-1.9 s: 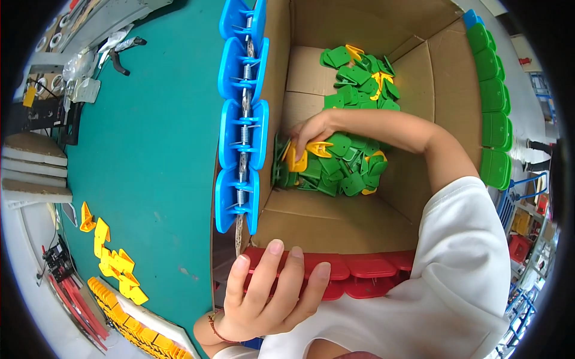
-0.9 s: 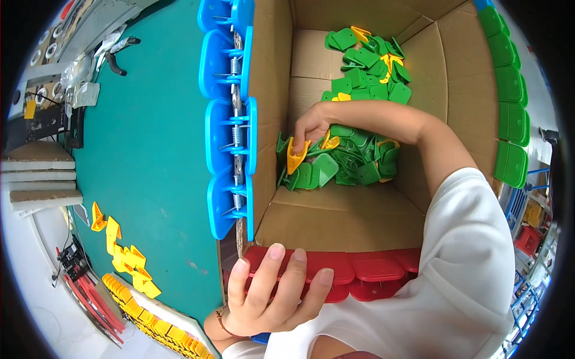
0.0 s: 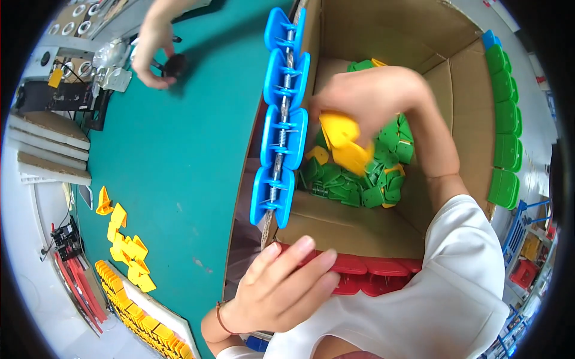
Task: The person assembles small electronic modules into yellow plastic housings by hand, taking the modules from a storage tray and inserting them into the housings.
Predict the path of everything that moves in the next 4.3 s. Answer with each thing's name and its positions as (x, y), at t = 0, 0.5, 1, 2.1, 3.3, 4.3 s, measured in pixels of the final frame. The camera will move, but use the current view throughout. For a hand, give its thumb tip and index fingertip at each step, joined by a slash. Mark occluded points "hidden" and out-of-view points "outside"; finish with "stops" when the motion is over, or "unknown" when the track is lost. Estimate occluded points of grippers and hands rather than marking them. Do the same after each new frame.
bunch of yellow plastic clips: (345, 142) (179, 217) (118, 236) hidden hidden hidden
bunch of yellow plastic clips: hidden hidden (351, 130) (390, 171) (110, 271) hidden
bunch of yellow plastic clips: hidden hidden hidden hidden (381, 70) (402, 95)
left hand: (320, 289)/(324, 267) (188, 255)/(120, 133) (128, 240)/(106, 226) (238, 297)/(156, 216) (110, 270)/(99, 269) (140, 258)/(122, 249)
right hand: (358, 150)/(329, 123) (210, 220)/(82, 190) (345, 130)/(343, 118) (410, 182)/(405, 154) (378, 64)/(382, 62) (398, 92)/(403, 88)

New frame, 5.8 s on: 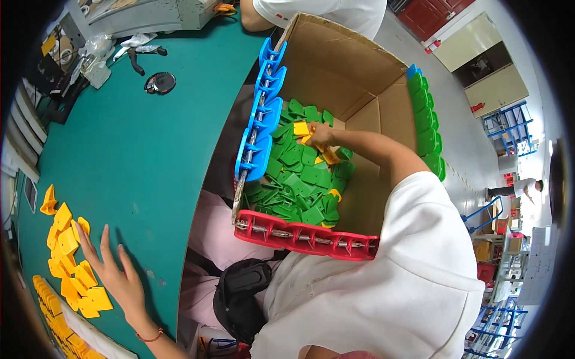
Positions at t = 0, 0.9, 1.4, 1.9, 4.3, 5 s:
bunch of yellow plastic clips: (304, 132) (89, 199) (59, 252) hidden hidden hidden
left hand: (113, 249)/(103, 228) (61, 195)/(84, 149) (36, 271)/(43, 225) unknown
right hand: (309, 148)/(310, 135) (120, 216)/(71, 181) (328, 89)/(329, 85) (314, 152)/(308, 135) (344, 158)/(325, 155) (340, 182)/(318, 157)

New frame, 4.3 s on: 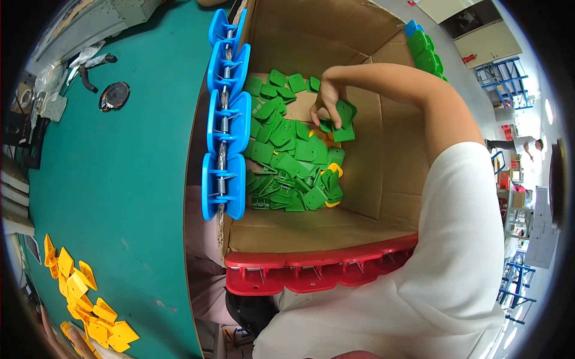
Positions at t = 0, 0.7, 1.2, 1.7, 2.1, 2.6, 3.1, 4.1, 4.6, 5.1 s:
bunch of yellow plastic clips: (325, 138) (325, 138) (332, 146) (337, 141) (359, 99) (76, 291) (82, 312) hidden hidden hidden
bunch of yellow plastic clips: hidden hidden hidden hidden hidden hidden hidden (276, 147) (276, 147) (282, 130)
right hand: (342, 128)/(319, 126) (339, 151)/(311, 128) (331, 152)/(309, 135) (336, 150)/(328, 137) (362, 103)/(344, 88) (80, 299)/(69, 264) (328, 143)/(339, 157) (320, 95)/(310, 92) (305, 115)/(306, 112) (289, 136)/(275, 123)

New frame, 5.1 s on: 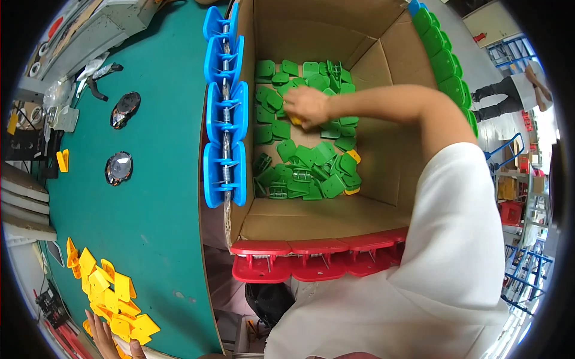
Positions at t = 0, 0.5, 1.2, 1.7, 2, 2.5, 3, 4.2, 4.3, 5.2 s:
cardboard box with colored clips on its rim: (331, 126) (331, 126) (331, 126) (331, 126) (331, 126) (331, 126) (331, 126) (331, 126) (331, 126) (496, 241)
bunch of yellow plastic clips: (296, 119) hidden hidden (369, 165) (351, 158) (360, 159) (370, 160) hidden hidden hidden
left hand: (129, 342)/(92, 318) (132, 332)/(92, 308) (136, 330)/(97, 300) (138, 329)/(102, 298) (133, 331)/(96, 303) (137, 332)/(99, 304) outside/(103, 336) outside (206, 358)/(166, 332) (357, 217)/(377, 167)
right hand: (304, 126)/(289, 113) (322, 137)/(315, 136) (348, 150)/(342, 144) (364, 175)/(357, 176) (358, 174)/(355, 169) (360, 194)/(350, 192) (364, 173)/(363, 164) (161, 216)/(111, 184) (268, 39)/outside (470, 186)/(468, 185)

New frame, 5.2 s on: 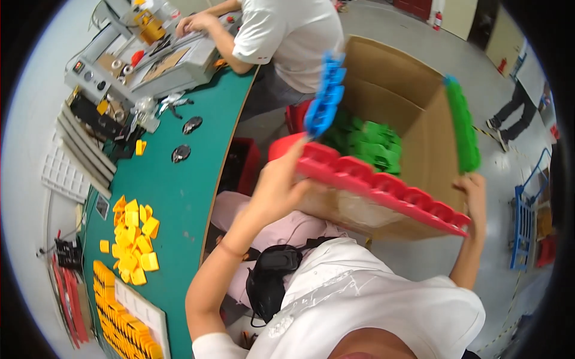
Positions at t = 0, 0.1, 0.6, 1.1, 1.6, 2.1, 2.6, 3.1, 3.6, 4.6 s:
cardboard box with colored clips on its rim: (391, 144) (406, 157) (406, 195) (361, 189) (361, 189) hidden hidden hidden hidden hidden
yellow plastic clip: (140, 147) (140, 147) (140, 147) (140, 147) (140, 147) (146, 146) (133, 193) hidden hidden hidden
yellow plastic clip: (104, 246) (104, 246) (104, 246) (104, 246) (104, 246) (116, 225) (128, 205) stops
round black electronic module: (181, 153) (181, 153) (181, 153) (181, 153) (181, 153) (181, 153) (181, 153) (184, 146) (176, 164) (142, 249)
left hand: (307, 180)/(308, 139) (351, 175)/(344, 135) (261, 236)/(256, 212) (213, 266)/(197, 246) (153, 253)/(135, 245) (108, 231)/(105, 236) (130, 209)/(133, 207) (81, 233)/(52, 206) unknown
right hand: (460, 180)/(459, 181) (480, 188)/(479, 190) (439, 191)/(441, 192) (421, 198)/(420, 201) (224, 145)/(205, 112) (148, 150)/(143, 135) (129, 197)/(133, 196) (193, 150)/(178, 127) (180, 166)/(165, 146) (162, 251)/(130, 236)

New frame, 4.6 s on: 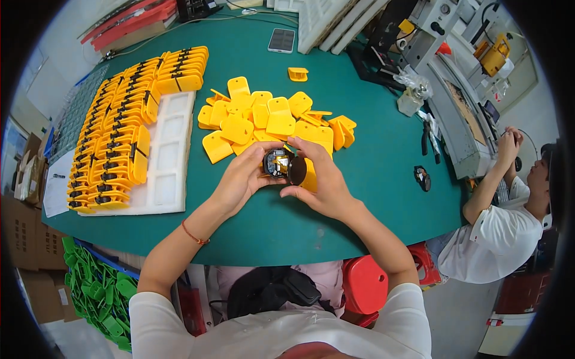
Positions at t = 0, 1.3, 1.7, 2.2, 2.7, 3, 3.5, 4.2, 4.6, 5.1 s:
round black electronic module: (282, 165) (280, 162) (281, 167) (281, 171) (282, 173) (282, 174) (279, 168) (288, 194) (288, 201) (284, 183)
left hand: (258, 146)/(280, 146) (265, 156)/(281, 143) (273, 168)/(286, 148) (275, 174)/(286, 152) (274, 178)/(287, 155) (274, 178)/(287, 155) (280, 180)/(284, 156) (275, 195)/(288, 185) (281, 202)/(288, 193) (287, 200)/(282, 177)
right hand: (285, 193)/(297, 139) (294, 183)/(297, 155) (294, 186)/(291, 162) (294, 189)/(291, 165) (293, 191)/(291, 167) (293, 191)/(291, 169) (289, 194)/(287, 170) (292, 205)/(306, 198) (295, 210)/(306, 203) (296, 194)/(299, 187)

